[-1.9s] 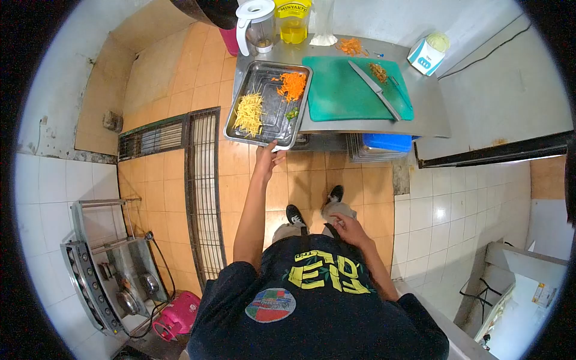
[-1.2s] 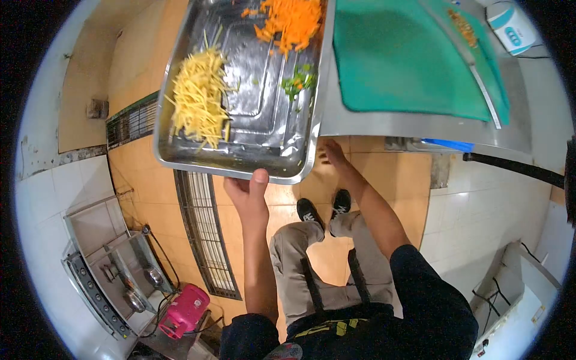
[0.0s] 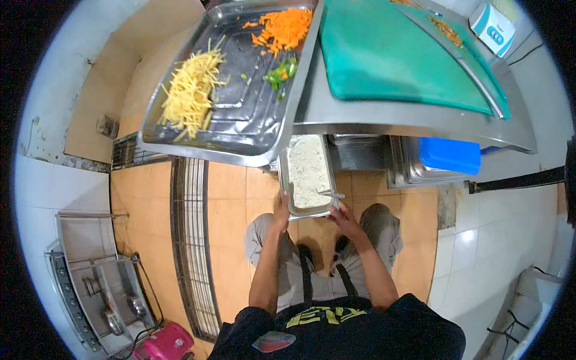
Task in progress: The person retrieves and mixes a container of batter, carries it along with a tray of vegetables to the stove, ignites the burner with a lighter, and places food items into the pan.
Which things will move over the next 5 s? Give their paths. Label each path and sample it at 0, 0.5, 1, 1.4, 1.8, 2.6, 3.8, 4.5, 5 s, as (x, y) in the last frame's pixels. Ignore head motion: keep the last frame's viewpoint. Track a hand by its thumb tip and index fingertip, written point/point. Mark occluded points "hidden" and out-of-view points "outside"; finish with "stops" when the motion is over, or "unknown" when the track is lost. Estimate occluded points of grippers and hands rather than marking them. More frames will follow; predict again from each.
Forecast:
rectangular steel batter container: (308, 173) (317, 283) (374, 310) (426, 144) (408, 70) (396, 72) (406, 40) stops
metal spoon: (330, 193) (353, 327) outside (490, 247) (495, 41) (461, 56) outside (446, 9) (454, 34)
left hand: (285, 190)/(288, 188) (282, 322)/(285, 308) (277, 348)/(283, 308) (316, 219)/(331, 189) (367, 94)/(361, 103) (351, 104)/(348, 107) (381, 96)/(360, 73) (376, 105)/(358, 73) (375, 104)/(355, 71)
right hand: (331, 208)/(326, 202) (351, 350)/(357, 344) outside (521, 243)/(505, 232) (507, 42)/(495, 39) (474, 46)/(467, 58) outside (462, 6)/(452, 17) (454, 15)/(446, 33)

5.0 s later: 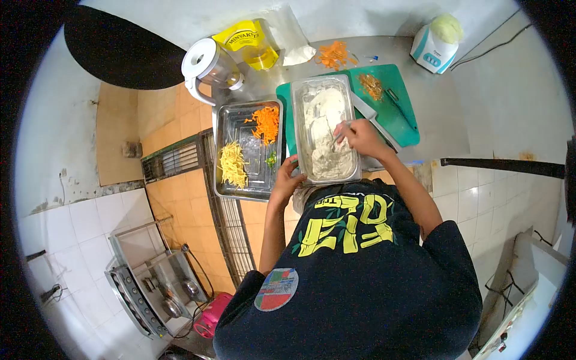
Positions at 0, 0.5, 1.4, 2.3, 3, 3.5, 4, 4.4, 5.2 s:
metal spoon: (338, 140) (333, 147) (339, 102) (345, 141) (341, 151) (346, 134) (345, 118) (346, 116) (339, 147)
left hand: (305, 176)/(300, 156) (305, 178)/(296, 158) (307, 176)/(298, 161) (310, 179)/(301, 158) (308, 177)/(298, 157) (323, 183)/(297, 145) stops
right hand: (340, 128)/(338, 136) (332, 139)/(333, 143) (349, 98)/(344, 104) (350, 131)/(349, 137) (346, 142)/(342, 144) (351, 129)/(349, 132) (350, 116)/(348, 118) (353, 110)/(349, 116) (337, 136)/(340, 144)

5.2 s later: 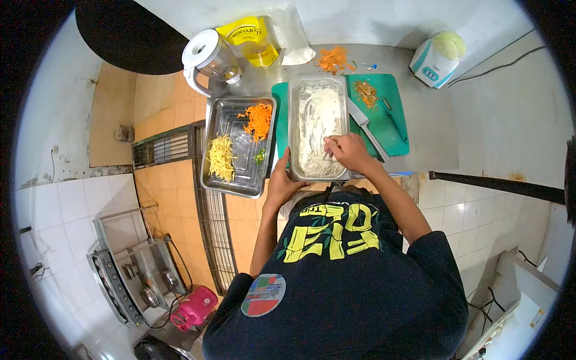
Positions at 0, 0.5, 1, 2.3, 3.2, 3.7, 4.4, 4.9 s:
metal spoon: (328, 149) (329, 150) (346, 158) stops
right hand: (327, 139)/(330, 146) (332, 137)/(332, 146) (362, 160)/(360, 155) (367, 164)/(362, 154) (363, 172)/(362, 160) (366, 164)/(363, 157) stops

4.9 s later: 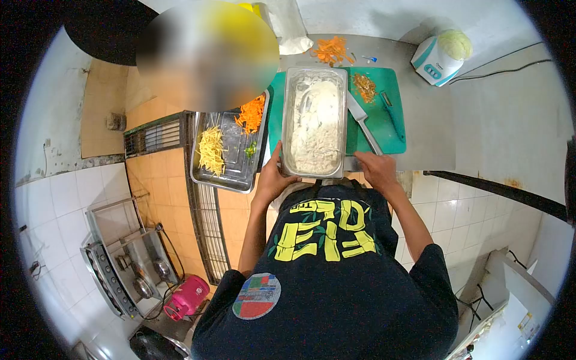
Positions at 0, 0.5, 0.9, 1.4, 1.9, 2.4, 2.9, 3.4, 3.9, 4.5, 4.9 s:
rectangular steel batter container: (314, 122) (314, 123) (313, 123) (315, 123) (314, 122) (315, 121) (315, 120) (314, 122) (315, 123) (315, 122) (308, 140)
metal spoon: (346, 155) (346, 155) (338, 150) (336, 139) (345, 149) (343, 151) (342, 146) (341, 151) (337, 153) (336, 149) (340, 139)
left hand: (301, 182)/(278, 143) (301, 181)/(278, 142) (299, 180)/(287, 171) (305, 176)/(305, 181) (304, 176)/(302, 181) (303, 174)/(301, 180) (302, 174)/(301, 180) (301, 171)/(300, 181) (302, 172)/(302, 179) (304, 171)/(305, 180) (291, 190)/(291, 185)
right hand: (362, 162)/(356, 154) (360, 162)/(357, 154) (355, 155)/(354, 160) (357, 155)/(355, 152) (359, 156)/(356, 150) (356, 157)/(352, 148) (358, 156)/(353, 149) (357, 159)/(351, 151) (356, 160)/(353, 154) (353, 157)/(353, 153) (355, 152)/(351, 152)

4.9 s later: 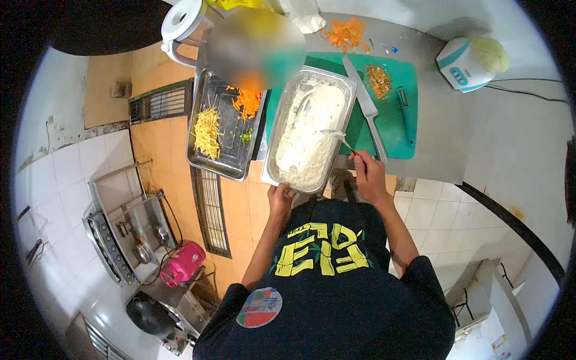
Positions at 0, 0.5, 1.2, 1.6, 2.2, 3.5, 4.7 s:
rectangular steel batter container: (310, 130) (308, 136) (278, 157) (250, 180) (236, 193) (318, 123) (320, 121)
metal spoon: (342, 139) (342, 135) (310, 201) (235, 233) (216, 240) (334, 153) (316, 143)
left hand: (285, 182)/(286, 176) (292, 183)/(292, 172) (234, 200)/(252, 183) (217, 215)/(229, 199) (211, 228)/(221, 211) (305, 171)/(312, 168) (242, 88)/(240, 88)
right hand: (356, 157)/(352, 156) (359, 157)/(358, 147) (313, 225)/(312, 214) (250, 248)/(246, 238) (233, 255)/(228, 246) (344, 163)/(344, 153) (327, 160)/(329, 153)

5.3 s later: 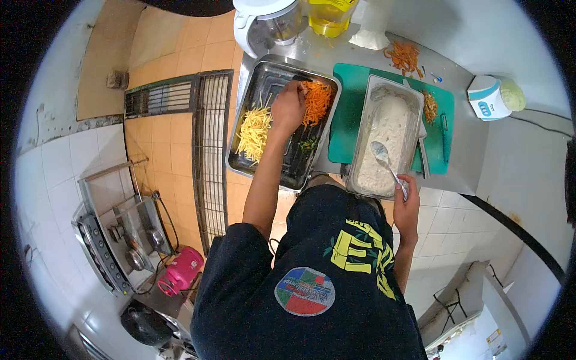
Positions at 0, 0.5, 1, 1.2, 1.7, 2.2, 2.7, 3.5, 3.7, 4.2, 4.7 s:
metal spoon: (388, 166) (400, 164) (402, 159) (400, 161) (389, 171) (408, 172) (435, 162) (445, 165) (447, 167) (445, 169) (439, 163)
left hand: (301, 92)/(300, 89) (306, 88)/(307, 83) (254, 129)/(253, 122) (255, 137)/(252, 128) (243, 131)/(241, 130) (372, 121)/(370, 116) (399, 106)/(394, 102) (395, 118)/(391, 115) (401, 107)/(396, 106) (392, 98)/(390, 94) (394, 105)/(390, 102)
right hand: (401, 184)/(401, 176) (412, 183)/(411, 175) (413, 178)/(411, 171) (411, 180)/(410, 171) (396, 190)/(399, 183) (412, 194)/(414, 187) (440, 185)/(440, 177) (449, 187)/(450, 179) (451, 189)/(452, 181) (449, 189)/(450, 181) (445, 183)/(445, 174)

